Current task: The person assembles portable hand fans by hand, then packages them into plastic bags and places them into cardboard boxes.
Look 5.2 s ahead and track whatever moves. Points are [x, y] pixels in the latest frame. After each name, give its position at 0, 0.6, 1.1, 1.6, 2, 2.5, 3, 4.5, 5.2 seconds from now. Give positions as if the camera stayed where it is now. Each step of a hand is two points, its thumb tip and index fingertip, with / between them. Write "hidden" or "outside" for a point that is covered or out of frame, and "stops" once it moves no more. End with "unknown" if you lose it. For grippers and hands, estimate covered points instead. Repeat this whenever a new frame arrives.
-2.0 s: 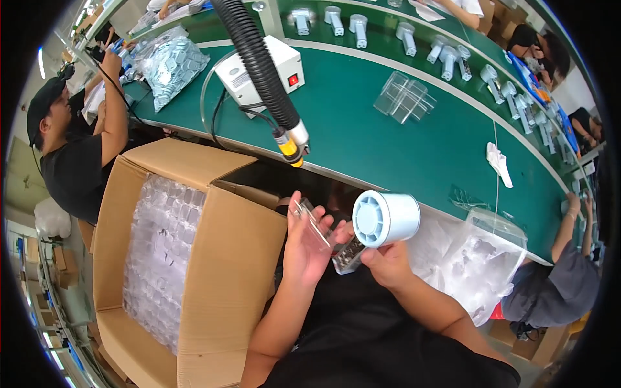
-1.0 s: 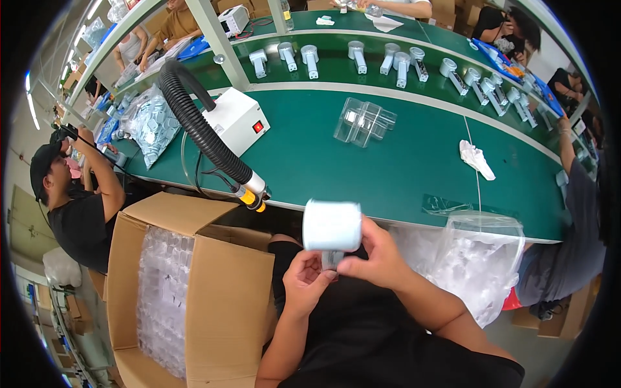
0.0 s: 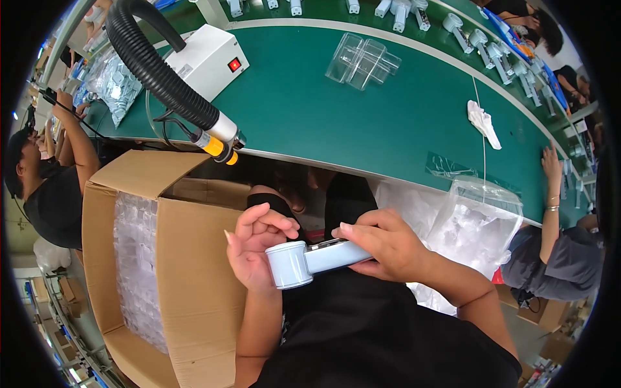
light blue hand fan: [315, 259] [332, 268] [311, 268] [418, 27] [412, 22] [399, 13] stops
light blue hand fan: [400, 14] [400, 14] [400, 14] [400, 14] [380, 2] outside [257, 162] [309, 231] [266, 265]
clear plastic handle cover: hidden hidden hidden [334, 64] [291, 157] [267, 184] [244, 226] [312, 262] hidden
left hand: [221, 237]/[263, 205] [293, 236]/[326, 243] [271, 233]/[314, 230] [331, 73]/[313, 60] [289, 166]/[281, 146] [245, 173]/[262, 159] [232, 228]/[253, 209] [252, 237]/[316, 210] [205, 286]/[197, 222]
right hand: [353, 261]/[340, 231] [330, 276]/[340, 260] [337, 268]/[346, 261] [421, 31]/[433, 36] outside outside [237, 144]/[241, 116] [313, 247]/[303, 192] [327, 261]/[335, 245]

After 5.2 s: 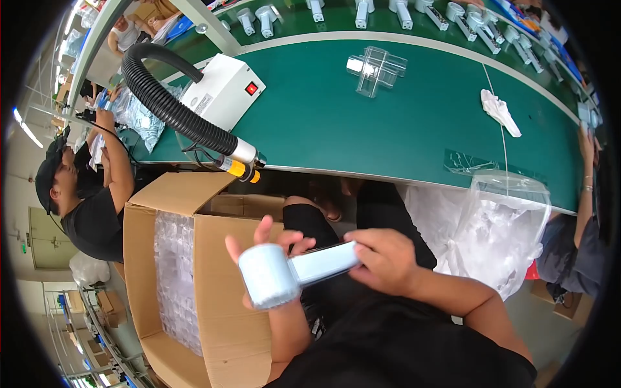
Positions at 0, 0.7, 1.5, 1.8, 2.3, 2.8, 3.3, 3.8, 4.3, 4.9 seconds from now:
light blue hand fan: [294, 271] [356, 262] [331, 279] [335, 286] [349, 285] [345, 286] [345, 287] [347, 276] [335, 276] [354, 270]
left hand: [236, 289]/[227, 233] [329, 243]/[348, 237] [305, 260]/[330, 246] [303, 262]/[331, 248] [337, 284]/[342, 266] [332, 294]/[337, 271] [314, 282]/[338, 270] [319, 243]/[353, 248] [321, 245]/[350, 249] [314, 243]/[344, 240]
right hand: [350, 265]/[355, 249] [380, 274]/[383, 253] [359, 279]/[356, 269] [366, 294]/[354, 277] [378, 284]/[366, 269] [380, 288]/[366, 275] [381, 288]/[368, 277] [369, 282]/[374, 271] [354, 284]/[365, 274] [372, 272]/[368, 252]

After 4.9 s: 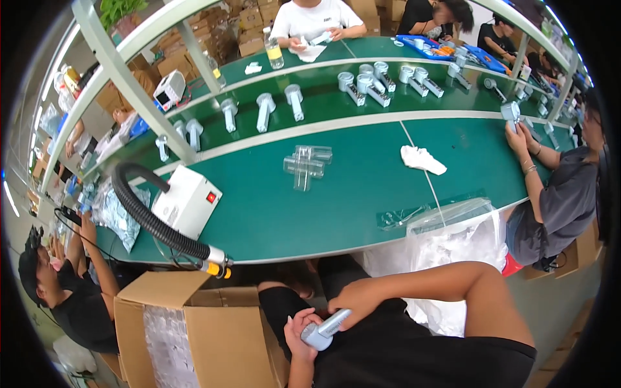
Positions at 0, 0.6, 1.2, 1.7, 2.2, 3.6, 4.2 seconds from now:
light blue hand fan: [324, 330] [320, 70] [303, 72] [307, 70] [314, 61] stops
left hand: [286, 318]/[312, 310] [141, 231]/[157, 121] [212, 100]/[205, 68] [190, 114]/[189, 92] [300, 218]/[270, 186] [194, 351]/[185, 337] [190, 348]/[185, 338]
right hand: [342, 328]/[334, 313] [325, 77]/[327, 89] [305, 72]/[305, 83] [306, 75]/[310, 79] [384, 137]/[372, 135] [348, 283]/[333, 274] [356, 275]/[346, 267]

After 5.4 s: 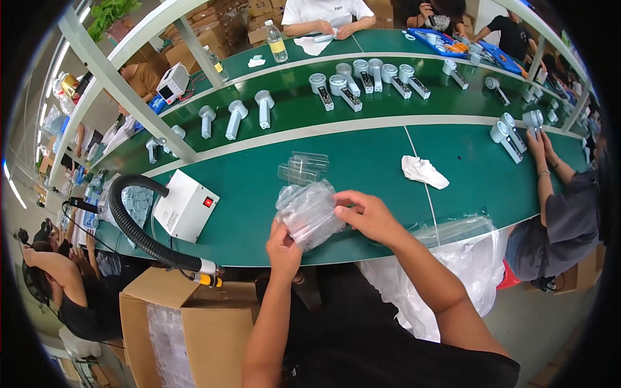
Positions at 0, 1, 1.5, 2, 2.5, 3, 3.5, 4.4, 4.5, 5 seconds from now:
thin clear plastic bag: [309, 213] [290, 209] [288, 198] [294, 171] [280, 181] [285, 175] [272, 186] [295, 166] [300, 168] [354, 139]
bunch of clear plastic covers: [307, 217] [277, 219] [273, 215] [268, 214] [264, 218] [267, 215] stops
left hand: [307, 230]/[302, 215] [272, 222]/[274, 209] [267, 221]/[272, 208] [272, 225]/[270, 212] [262, 227]/[267, 216] [266, 223]/[265, 213] [264, 228]/[262, 214] [277, 234]/[254, 227] [275, 228]/[250, 220] [310, 220]/[315, 200]
right hand: [339, 210]/[337, 192] [308, 202]/[306, 189] [285, 183]/[287, 178] [312, 132]/[311, 127] [281, 171]/[288, 169] [271, 166]/[275, 164] [261, 162]/[271, 164] [289, 128]/[302, 128] [294, 134]/[307, 132] [374, 124]/[381, 127]

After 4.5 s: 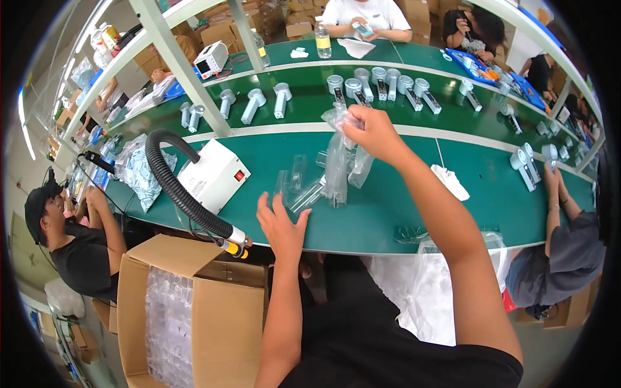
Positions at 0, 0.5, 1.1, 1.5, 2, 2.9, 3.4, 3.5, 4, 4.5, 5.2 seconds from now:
thin clear plastic bag: [343, 155] [400, 137] [421, 249] [389, 258] [387, 258] [375, 262] [374, 255] [378, 262] [378, 264] [372, 274] [368, 307]
left hand: [304, 211]/[282, 199] [339, 209]/[349, 191] [428, 264]/[429, 220] [399, 260]/[402, 245] [383, 261]/[389, 252] [374, 234]/[382, 231] [351, 242]/[386, 230] [365, 250]/[391, 237] [378, 272]/[375, 265] [360, 277]/[365, 270] [364, 311]/[362, 306]
right hand: [344, 123]/[355, 124] [419, 127]/[424, 131] [431, 253]/[433, 249] [411, 259]/[406, 250] [409, 243]/[408, 236] [397, 264]/[398, 258] [370, 275]/[381, 258] [378, 271]/[386, 262] [393, 279]/[391, 258] [381, 292]/[387, 292] [380, 296]/[380, 292]

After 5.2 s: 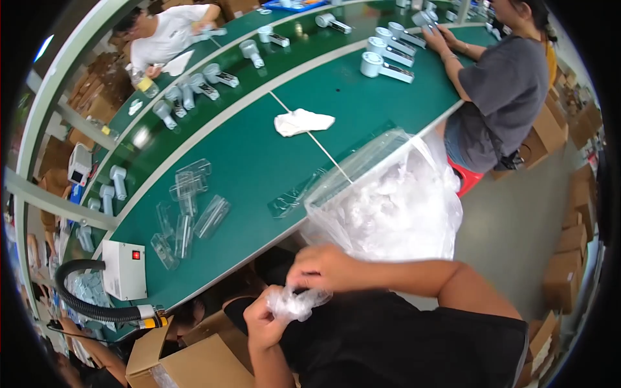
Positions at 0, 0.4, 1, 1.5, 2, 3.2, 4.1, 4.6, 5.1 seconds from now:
light blue hand fan: [164, 113] [164, 113] [164, 113] [164, 113] [175, 122] [204, 291] [238, 341] [249, 352] [274, 346]
clear plastic handle cover: [212, 216] [212, 216] [212, 216] [213, 221] [231, 305] [224, 342] [215, 348] [219, 351] hidden
thin clear plastic bag: [294, 303] [321, 290] hidden hidden hidden hidden hidden hidden hidden
left hand: [293, 308]/[289, 304] [319, 299]/[319, 294] [275, 285]/[265, 268] [228, 231]/[214, 210] [227, 313]/[238, 307] [214, 343]/[218, 322] [241, 338]/[227, 339] [256, 345]/[250, 350] [274, 337]/[246, 328]
right hand: [297, 286]/[296, 281] [325, 282]/[328, 277] [378, 198]/[370, 190] [330, 224]/[322, 226] [153, 121]/[160, 108] [185, 296]/[186, 263] [257, 333]/[240, 344] [282, 364]/[259, 374] [281, 330]/[257, 328]

